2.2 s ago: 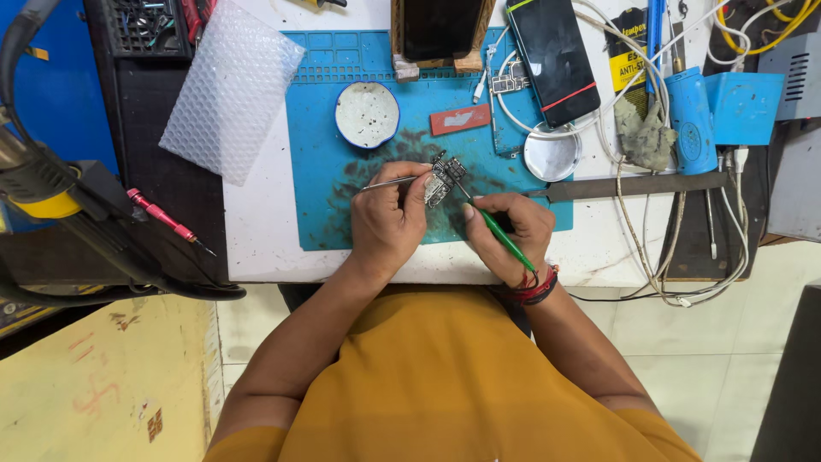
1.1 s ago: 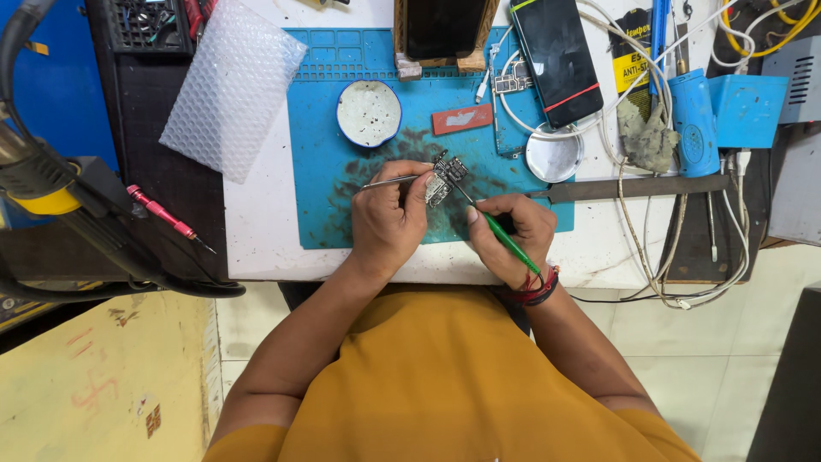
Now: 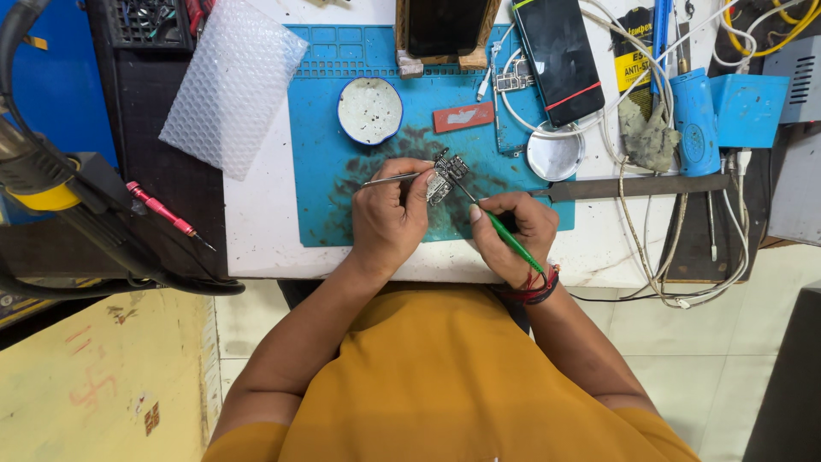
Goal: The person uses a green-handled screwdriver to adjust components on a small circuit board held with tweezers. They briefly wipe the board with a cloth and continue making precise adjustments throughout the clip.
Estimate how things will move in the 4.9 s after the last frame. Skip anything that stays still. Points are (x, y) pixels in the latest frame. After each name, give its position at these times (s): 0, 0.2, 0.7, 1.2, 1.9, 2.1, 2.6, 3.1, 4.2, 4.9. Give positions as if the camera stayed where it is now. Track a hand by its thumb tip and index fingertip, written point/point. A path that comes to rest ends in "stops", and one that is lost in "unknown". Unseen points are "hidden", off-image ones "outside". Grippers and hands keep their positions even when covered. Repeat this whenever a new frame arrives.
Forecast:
green-handled pen-shaped tool: (504, 234) (504, 233) (505, 235) (506, 234) (502, 236) (505, 235) (506, 235) (503, 237) (502, 229) (482, 221)
metal tweezers: (395, 178) (394, 178) (395, 178) (394, 179) (395, 178) (394, 178) (394, 179) (394, 178) (368, 193) (358, 189)
left hand: (430, 170)/(423, 163) (429, 170)/(424, 165) (430, 172)/(423, 165) (428, 172)/(423, 167) (430, 172)/(423, 165) (429, 172)/(423, 166) (429, 172)/(423, 166) (429, 172)/(423, 168) (410, 190)/(404, 178) (404, 188)/(398, 174)
right hand: (477, 207)/(487, 205) (476, 207)/(485, 205) (477, 209)/(485, 207) (479, 205)/(488, 203) (475, 211)/(483, 211) (479, 207)/(488, 205) (480, 205)/(489, 204) (477, 212)/(484, 211) (475, 205)/(481, 183) (452, 197)/(464, 168)

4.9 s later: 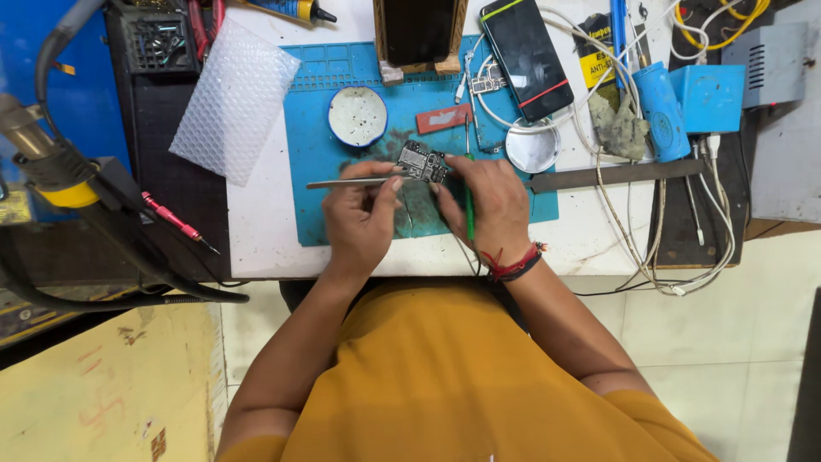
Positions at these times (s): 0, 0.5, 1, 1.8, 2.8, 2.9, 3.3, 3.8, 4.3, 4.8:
green-handled pen-shaped tool: (470, 208) (506, 212) (496, 218) stops
metal tweezers: (354, 182) (371, 164) (379, 167) stops
left hand: (396, 180)/(390, 167) (409, 162)/(401, 157) stops
right hand: (442, 188)/(449, 159) (478, 194)/(484, 186) (467, 197)/(474, 195) (466, 199)/(473, 196) (465, 199)/(470, 197) (467, 196)/(473, 192) stops

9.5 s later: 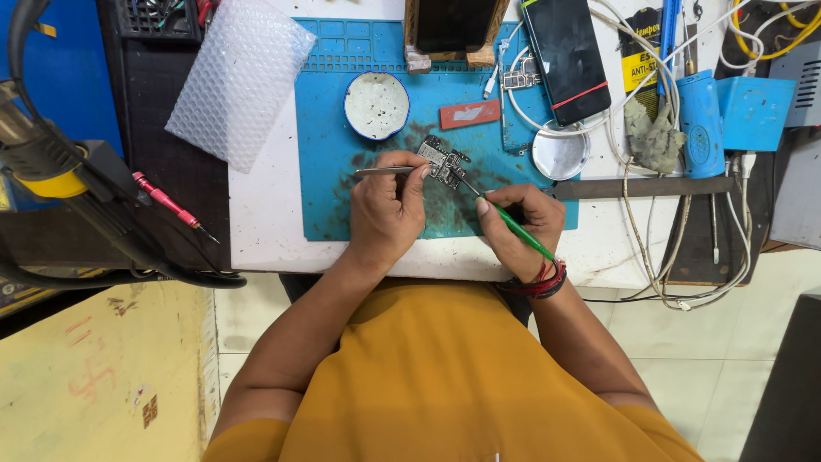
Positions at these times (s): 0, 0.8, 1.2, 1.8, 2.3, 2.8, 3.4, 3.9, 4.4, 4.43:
green-handled pen-shaped tool: (516, 227) (517, 228) (516, 228) (511, 227) (510, 227) (518, 228) (744, 253) outside outside outside
metal tweezers: (390, 171) (389, 171) (389, 170) (389, 169) (388, 169) (390, 162) (377, 160) (380, 167) (375, 163) (374, 161)
right hand: (484, 202)/(491, 198) (485, 199)/(493, 197) (483, 199)/(491, 197) (481, 203)/(487, 198) (478, 202)/(483, 197) (482, 204)/(488, 199) (726, 204)/(736, 207) outside (811, 192)/outside (798, 193)/outside

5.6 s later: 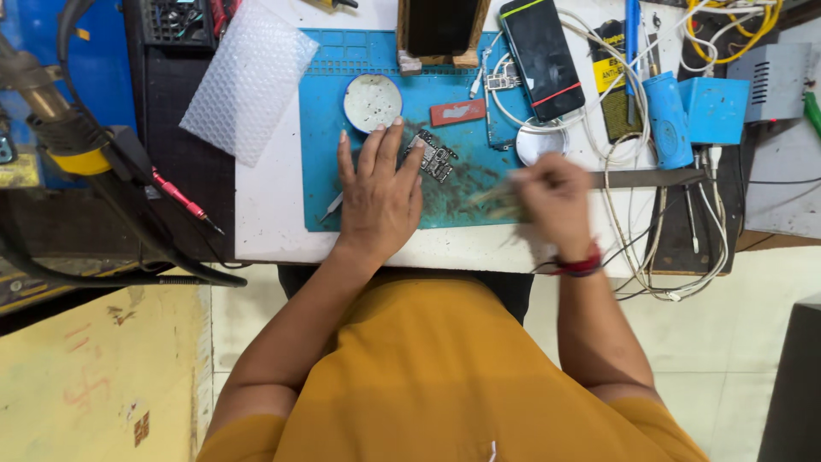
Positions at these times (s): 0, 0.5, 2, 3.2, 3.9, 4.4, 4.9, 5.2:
dirty grey-green cloth: (526, 212) hidden hidden hidden (446, 176) hidden hidden hidden
right hand: (512, 172)/(521, 182) (447, 183)/(431, 165) (442, 189)/(430, 171) (443, 187)/(429, 170) (452, 177)/(452, 166) (445, 179)/(429, 170) (443, 183)/(428, 173) (445, 186)/(427, 174)

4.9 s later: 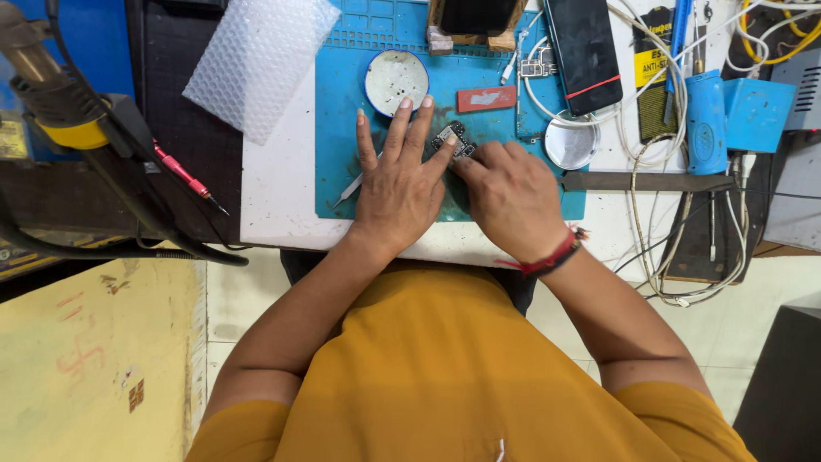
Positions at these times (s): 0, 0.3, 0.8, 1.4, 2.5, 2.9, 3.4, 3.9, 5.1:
green-handled pen-shaped tool: hidden hidden hidden hidden outside outside (619, 264) (625, 255) (540, 152)
small circuit board: (453, 141) (453, 143) (453, 145) (455, 154) (457, 161) stops
dirty grey-green cloth: hidden hidden hidden (549, 112) (524, 146) stops
left hand: (438, 177)/(453, 141) (437, 180)/(453, 143) (437, 178)/(452, 142) (438, 174)/(444, 150) (447, 186)/(442, 154) (444, 188)/(441, 158) (445, 185)/(444, 164) stops
right hand: (472, 180)/(457, 168) (475, 183)/(457, 169) (471, 179)/(464, 172) (556, 142)/(559, 124) outside outside (614, 239)/(621, 241) (624, 236)/(623, 238) (536, 167)/(543, 131)

